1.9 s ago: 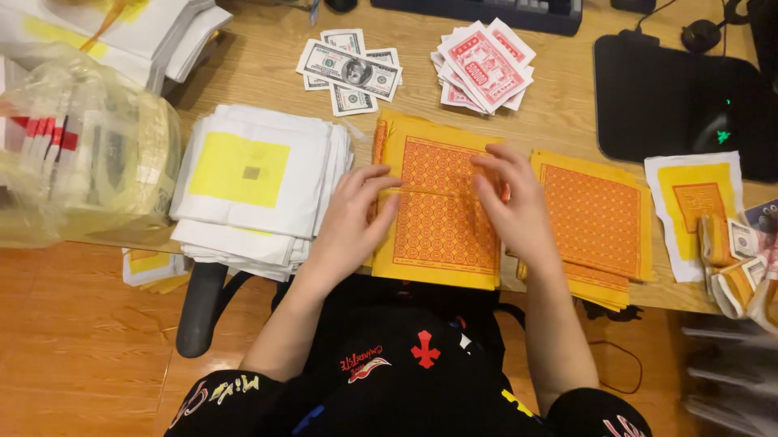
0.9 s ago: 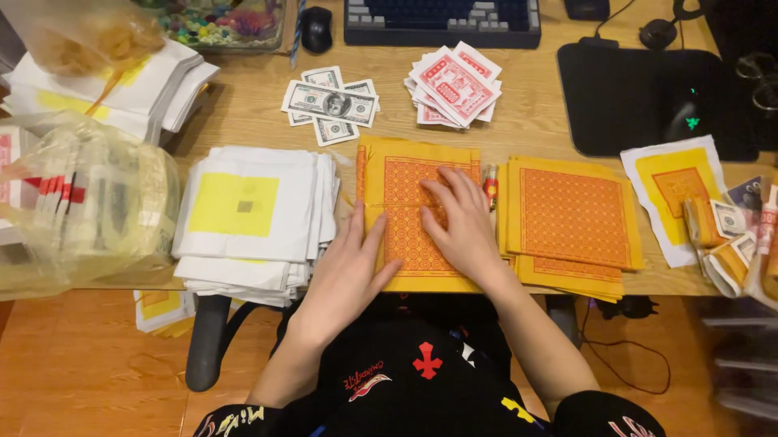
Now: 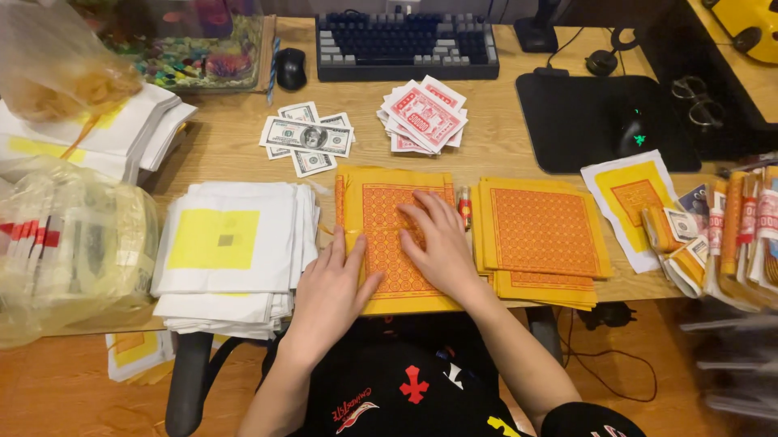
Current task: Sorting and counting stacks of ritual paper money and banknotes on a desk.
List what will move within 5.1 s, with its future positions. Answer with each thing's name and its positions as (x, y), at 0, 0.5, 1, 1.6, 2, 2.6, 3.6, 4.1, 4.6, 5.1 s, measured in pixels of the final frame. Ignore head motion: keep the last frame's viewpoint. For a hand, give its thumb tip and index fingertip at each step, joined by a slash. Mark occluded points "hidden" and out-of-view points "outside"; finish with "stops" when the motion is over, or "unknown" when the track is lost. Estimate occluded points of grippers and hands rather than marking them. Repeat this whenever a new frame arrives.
left hand: (382, 273)/(363, 237) (382, 268)/(377, 247) outside (57, 372)/(86, 348) (20, 331)/(25, 324) (46, 327)/(25, 327) (23, 328)/(20, 342) (50, 332)/(37, 334) (38, 339)/(10, 334) (3, 336)/(7, 343)
right hand: (402, 231)/(398, 207) (428, 242)/(428, 217) (408, 253)/(404, 230) (395, 239)/(390, 216) (401, 241)/(395, 218) stops

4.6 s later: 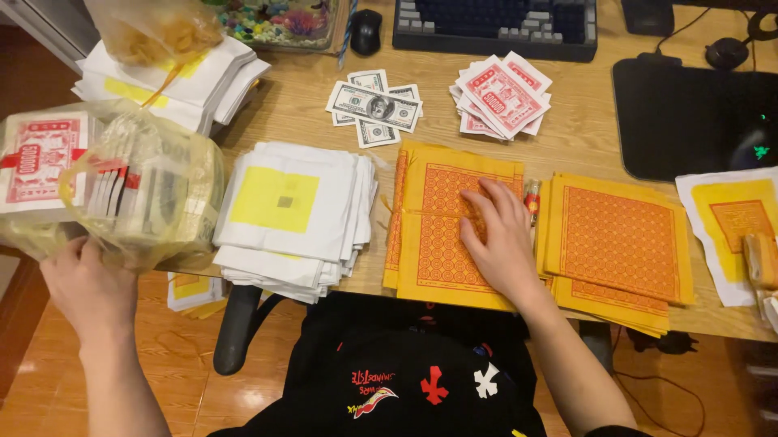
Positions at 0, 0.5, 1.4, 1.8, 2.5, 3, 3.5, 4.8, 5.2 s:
left hand: (123, 253)/(101, 245) (97, 245)/(100, 252) (92, 248)/(95, 255) (98, 250)/(97, 250) (108, 264)/(101, 245) (111, 260)/(114, 258) (103, 254)/(100, 241) (107, 268)/(95, 269) (134, 274)/(124, 280)

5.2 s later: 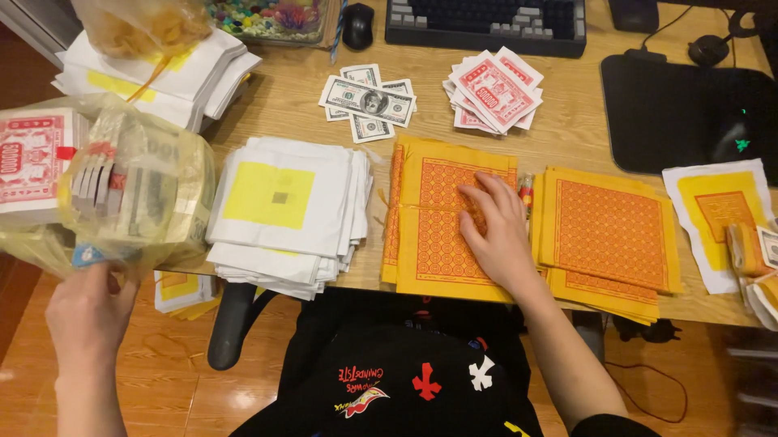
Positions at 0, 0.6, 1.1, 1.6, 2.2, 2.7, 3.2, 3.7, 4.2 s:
stack of blue banknotes: hidden hidden hidden (77, 247) (74, 243) (72, 251) (30, 255) (402, 249) (463, 261)
clear plastic wrapper: hidden hidden hidden (77, 247) (74, 243) (72, 251) (30, 255) (402, 249) (463, 261)
left hand: (123, 273)/(113, 280) (138, 250)/(83, 244) (107, 255)/(90, 248) (94, 271)/(97, 256) (85, 251)/(53, 241) (88, 253)/(80, 247) (47, 321)/(19, 314) (341, 279)/(306, 211) (434, 270)/(437, 236)
right hand: (463, 214)/(460, 188) (463, 213)/(461, 188) (463, 214)/(460, 189) (462, 214)/(459, 187) (463, 213)/(460, 188) (464, 212)/(461, 188) (461, 213)/(458, 188) (486, 306)/(474, 207) (469, 273)/(484, 254)

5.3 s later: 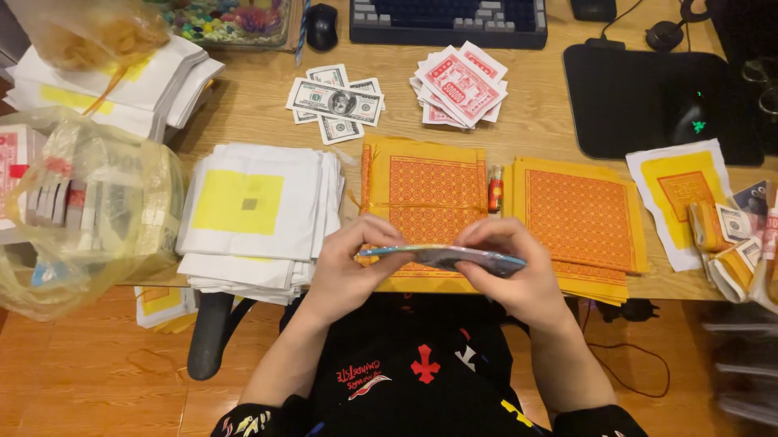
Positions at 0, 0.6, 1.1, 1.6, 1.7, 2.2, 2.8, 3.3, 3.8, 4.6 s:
stack of blue banknotes: (440, 256) (436, 258) (442, 255) (440, 259) (441, 256) (427, 271) (414, 256) (413, 258) (397, 251) (409, 250)
clear plastic wrapper: (440, 256) (436, 258) (442, 255) (440, 259) (441, 256) (427, 271) (416, 252) (417, 257) (409, 251) (409, 250)
left hand: (413, 255)/(397, 250) (414, 258)/(378, 250) (415, 260)/(417, 241) (408, 257)/(418, 251) (409, 259)/(419, 254) (424, 270)/(423, 262) (405, 247)/(409, 242) (406, 250)/(411, 249) (387, 249)/(382, 253) (410, 252)/(421, 244)
right hand: (455, 269)/(470, 248) (457, 272)/(478, 252) (463, 262)/(480, 241) (457, 267)/(467, 250) (456, 261)/(466, 247) (431, 277)/(443, 268) (450, 274)/(437, 266) (446, 256)/(440, 257) (506, 238)/(495, 248) (464, 265)/(455, 257)

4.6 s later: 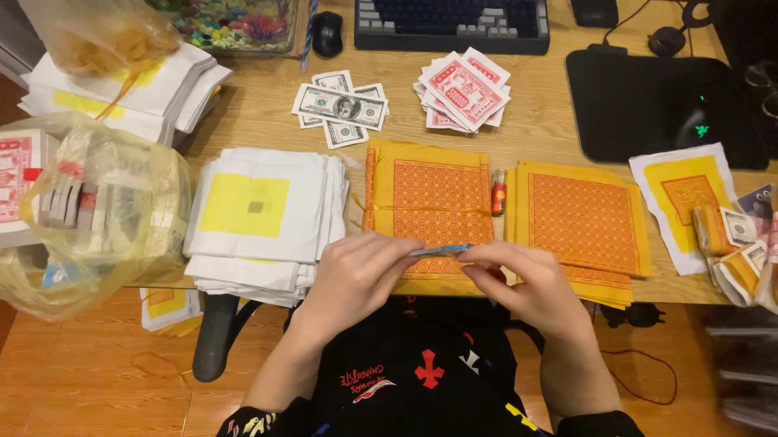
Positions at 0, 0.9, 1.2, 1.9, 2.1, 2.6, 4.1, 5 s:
stack of blue banknotes: (413, 252) (444, 242) (456, 239) (545, 167) (531, 156) (546, 148) (350, 210) (389, 215)
clear plastic wrapper: (413, 252) (407, 246) (376, 239) (363, 192) (349, 182) (342, 183) hidden (336, 188)
red lighter: (498, 194) (498, 194) (498, 194) (498, 194) (498, 194) (498, 194) (498, 194) (443, 198)
left hand: (414, 254)/(425, 246) (403, 251)/(411, 243) (390, 245)/(401, 237) (352, 209)/(336, 174) (345, 209)/(331, 175) (349, 204)/(331, 169) (363, 206)/(371, 166) (371, 191)/(413, 186)
right hand: (468, 268)/(459, 259) (504, 241)/(506, 235) (518, 232)/(524, 223) (612, 188)/(632, 193) (597, 184)/(610, 188) (607, 182)/(622, 187) (411, 247)/(412, 246) (457, 193)/(448, 179)

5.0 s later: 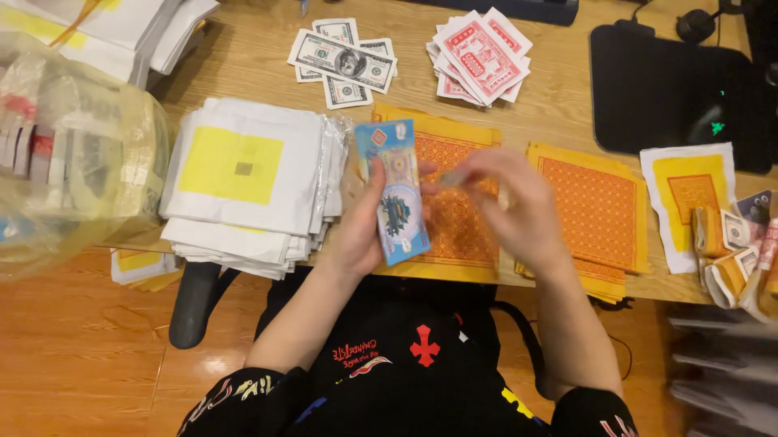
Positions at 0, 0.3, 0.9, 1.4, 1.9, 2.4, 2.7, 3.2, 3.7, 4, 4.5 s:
stack of blue banknotes: (395, 191) (400, 187) (393, 180) (412, 189) (409, 209) (399, 208) (409, 208) (403, 228) (392, 216) (386, 217) (388, 208)
red lighter: (459, 178) (396, 212) (492, 139) (425, 228) (425, 220) (424, 213) (423, 227) (413, 228) (405, 229) (397, 235) (400, 213)
left hand: (379, 163)/(423, 161) (360, 162)/(418, 133) (395, 175)/(401, 170) (405, 175)/(442, 170) (394, 189)/(424, 138) (368, 169)/(437, 152) (383, 176)/(440, 150) (397, 182)/(458, 168) (371, 167)/(429, 164) (357, 187)/(400, 149) (350, 204)/(391, 137)
right hand: (473, 174)/(466, 158) (407, 209)/(399, 199) (474, 166)/(490, 140) (453, 217)/(438, 202) (409, 228)/(396, 221) (420, 227)/(420, 205) (431, 231)/(423, 222) (431, 247)/(420, 237) (404, 238)/(406, 224) (403, 240)/(404, 236) (396, 230)/(407, 218)

